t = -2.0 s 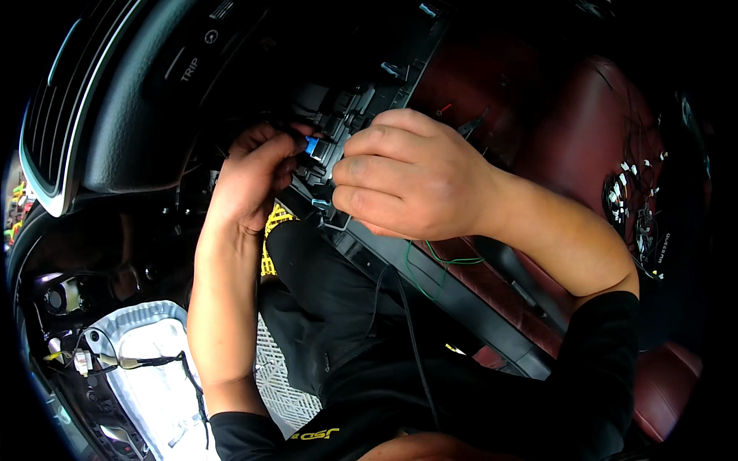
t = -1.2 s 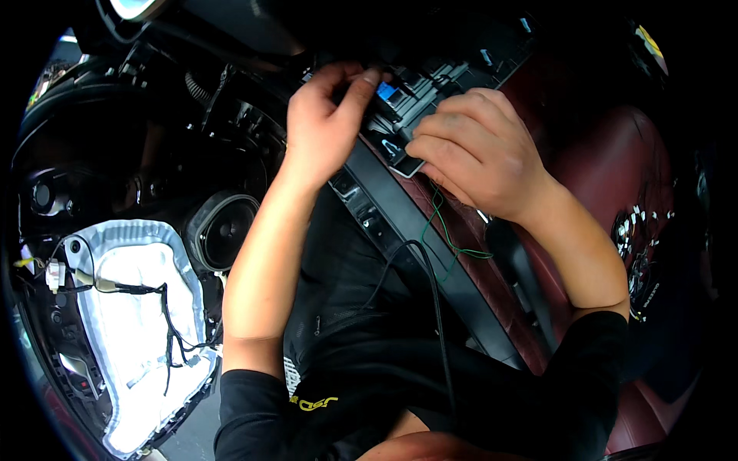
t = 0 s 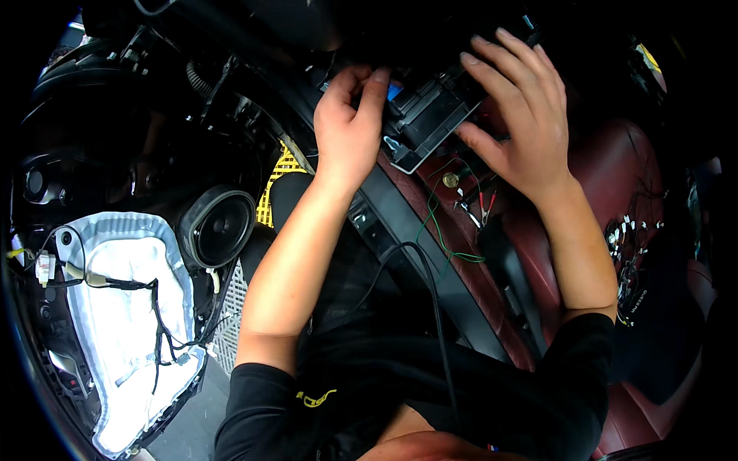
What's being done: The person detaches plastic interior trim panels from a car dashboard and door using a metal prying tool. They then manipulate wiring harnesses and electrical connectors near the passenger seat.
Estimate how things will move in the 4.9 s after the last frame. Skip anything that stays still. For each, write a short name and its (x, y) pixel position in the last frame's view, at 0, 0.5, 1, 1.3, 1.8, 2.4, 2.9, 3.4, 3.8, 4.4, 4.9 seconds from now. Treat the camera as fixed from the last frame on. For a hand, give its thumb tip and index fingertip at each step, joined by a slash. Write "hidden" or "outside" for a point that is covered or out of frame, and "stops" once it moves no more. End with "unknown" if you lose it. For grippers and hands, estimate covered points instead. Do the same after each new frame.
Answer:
large black plastic trim panel: (444, 104) (449, 111) (446, 114) (442, 110) (442, 115) (438, 93) (400, 70) (419, 74) (427, 87) (421, 94) (445, 103)
left hand: (383, 75)/(379, 73) (406, 72)/(415, 64) (408, 74)/(401, 69) (399, 70)/(392, 73) (397, 60)/(391, 69) (394, 71)/(386, 72) (376, 48)/(380, 64) (375, 70)/(377, 61) (383, 86)/(379, 73) (390, 96)/(376, 77) (407, 100)/(395, 71)
right hand: (464, 123)/(461, 71) (481, 126)/(481, 94) (482, 123)/(484, 100) (480, 122)/(483, 101) (482, 121)/(484, 99) (516, 63)/(519, 46) (490, 70)/(490, 57) (483, 74)/(486, 61) (484, 80)/(486, 67) (476, 77)/(474, 59) (482, 82)/(479, 65)

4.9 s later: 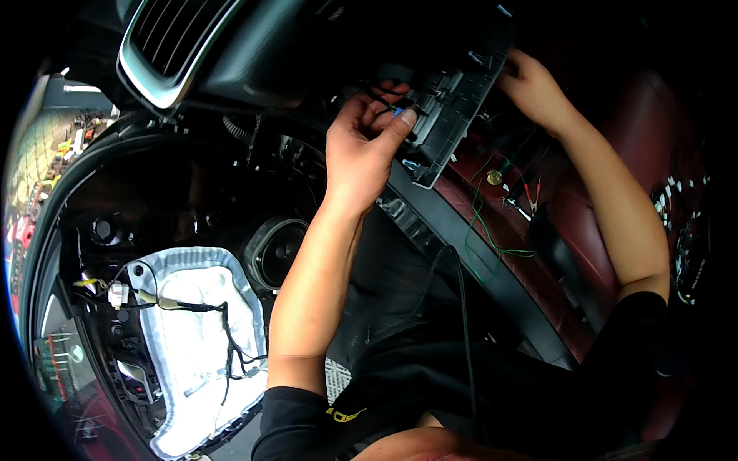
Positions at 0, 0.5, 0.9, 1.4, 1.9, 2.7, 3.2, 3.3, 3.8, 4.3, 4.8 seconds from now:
large black plastic trim panel: (455, 104) (453, 103) (409, 107) (407, 110) (430, 94) (427, 95) (428, 99) (436, 95) (418, 97) (432, 79) hidden
black trim panel with TRIP buttons: (271, 52) (271, 52) (271, 52) (271, 52) (271, 52) (271, 52) (271, 52) (271, 52) (271, 52) (313, 19) (385, 1)
left hand: (412, 113)/(396, 88) (399, 115)/(377, 88) (328, 228)/(329, 207) outside/(365, 370) (432, 179)/(431, 123) (423, 168)/(428, 121) (418, 167)/(433, 126) (424, 164)/(441, 122) (377, 168)/(337, 110) (186, 98)/(319, 36) (251, 103)/(348, 9)
right hand: (488, 73)/(482, 56) (492, 72)/(486, 55) (491, 57)/(484, 43) (489, 56)/(482, 44) (492, 54)/(484, 37) (502, 49)/(490, 30) (494, 50)/(482, 33) (506, 51)/(494, 32) (494, 50)/(486, 29) (502, 40)/(497, 19) outside

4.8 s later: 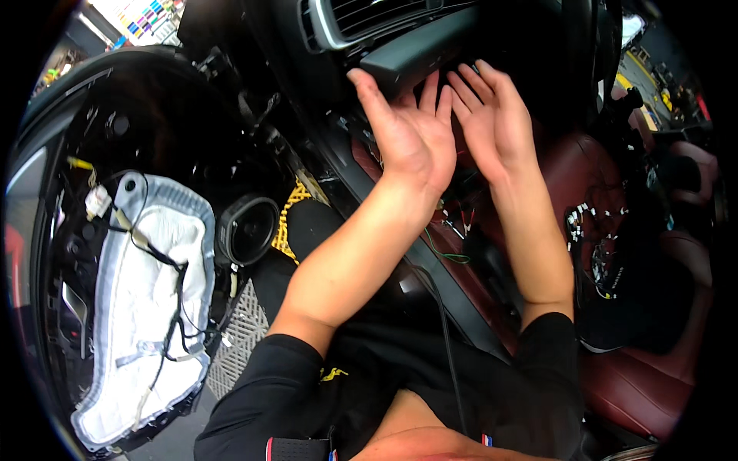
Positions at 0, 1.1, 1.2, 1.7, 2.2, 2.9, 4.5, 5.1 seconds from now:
black trim panel with TRIP buttons: (415, 55) (437, 65) (429, 69) (425, 116) (397, 160) (359, 178) stops
left hand: (342, 77)/(395, 52) (365, 92)/(411, 79) (359, 96)/(404, 85) (338, 117)/(379, 116) (307, 133)/(343, 126) (298, 138)/(316, 130) unknown
right hand: (485, 64)/(470, 58) (504, 35)/(466, 18) (511, 51)/(467, 31) (518, 78)/(469, 81) (443, 208)/(461, 135) (421, 241)/(427, 184) (436, 180)/(439, 178) (449, 189)/(454, 185)

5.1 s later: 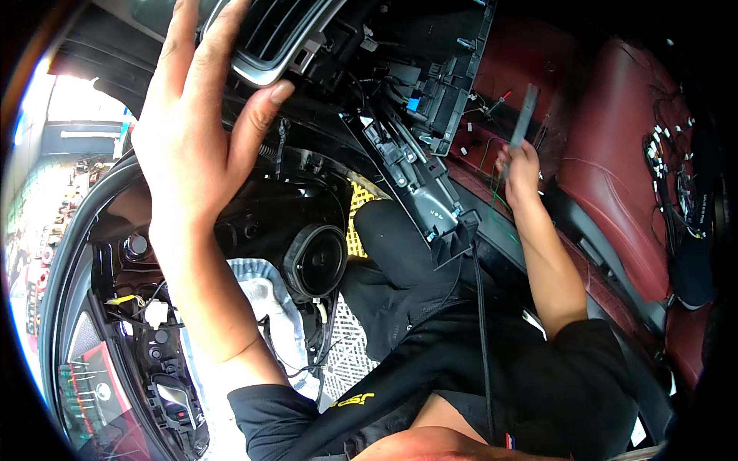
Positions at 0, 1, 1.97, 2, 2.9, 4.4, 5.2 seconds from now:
metal pry tool: (521, 124) (378, 99) (370, 99) (368, 97) (357, 81) (451, 24) outside
left hand: (283, 75)/outside (231, 100)/(217, 0) (240, 100)/(191, 28) (240, 100)/(191, 28) (240, 95)/(201, 17) (320, 20)/outside (293, 10)/outside
right hand: (513, 143)/(516, 137) (396, 141)/(395, 167) (386, 126)/(394, 162) (384, 126)/(392, 161) (366, 111)/(370, 135) (494, 61)/(492, 84) (482, 21)/(484, 47)

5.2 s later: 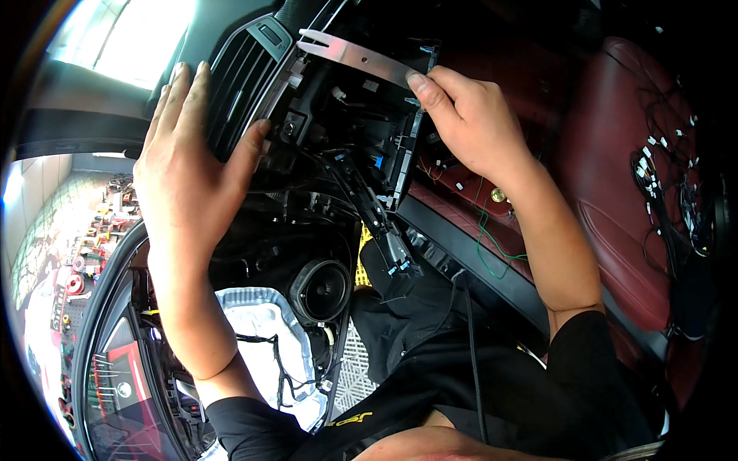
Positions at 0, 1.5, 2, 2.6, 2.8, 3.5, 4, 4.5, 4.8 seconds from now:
silver-trimmed air vent: (244, 81) (244, 81) (244, 81) (246, 97) (246, 101) (231, 105) (221, 114) (220, 114) (225, 130)
metal pry tool: (369, 61) (369, 49) (367, 44) (365, 38) (387, 46) (111, 49) (195, 30) (209, 25) (224, 27)
left hand: (246, 121)/(204, 63) (260, 131)/(205, 82) (251, 125)/(206, 80) (276, 138)/(179, 121) (276, 131)/(187, 126) (281, 134)/(193, 125) (275, 135)/(191, 125) (275, 125)/(191, 124) (282, 135)/(198, 135)
right hand: (413, 81)/(430, 100) (411, 70)/(433, 106) (418, 57)/(453, 87) (398, 59)/(423, 86) (421, 71)/(439, 101) (100, 14)/(91, 30) outside/(170, 6) outside (196, 12)/outside

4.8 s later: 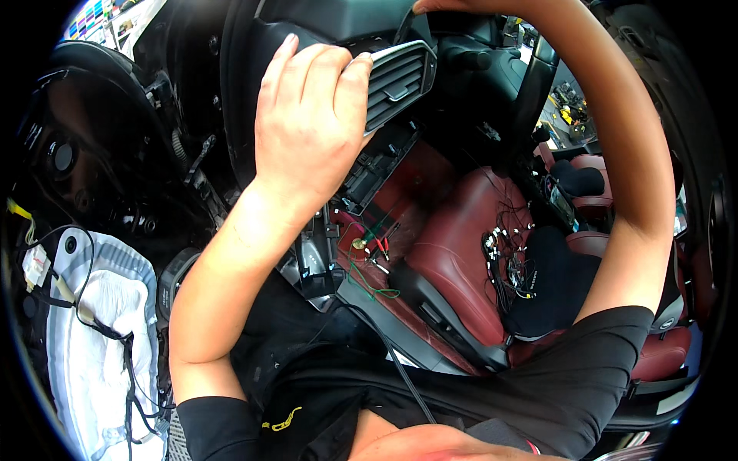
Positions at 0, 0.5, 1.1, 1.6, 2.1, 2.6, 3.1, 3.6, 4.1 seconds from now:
silver-trimmed air vent: (394, 83) (441, 222) (427, 232) (364, 206) (375, 210) hidden hidden hidden hidden
metal pry tool: (406, 23) (550, 182) (472, 225) (386, 210) (401, 224) (380, 146) (370, 89) (403, 99) (402, 136)
left hand: (354, 110)/(355, 52) (408, 266)/(427, 253) (380, 281)/(408, 245) (304, 321)/(310, 306) (267, 274)/(267, 253) (332, 54)/outside (301, 45)/outside stops
right hand: (420, 2)/outside (562, 187)/(560, 168) (452, 233)/(446, 232) (367, 204)/(368, 215) (404, 218)/(401, 211) (395, 164)/(375, 173) (372, 88)/(363, 89) (408, 96)/(412, 101) (417, 135)/(399, 133)

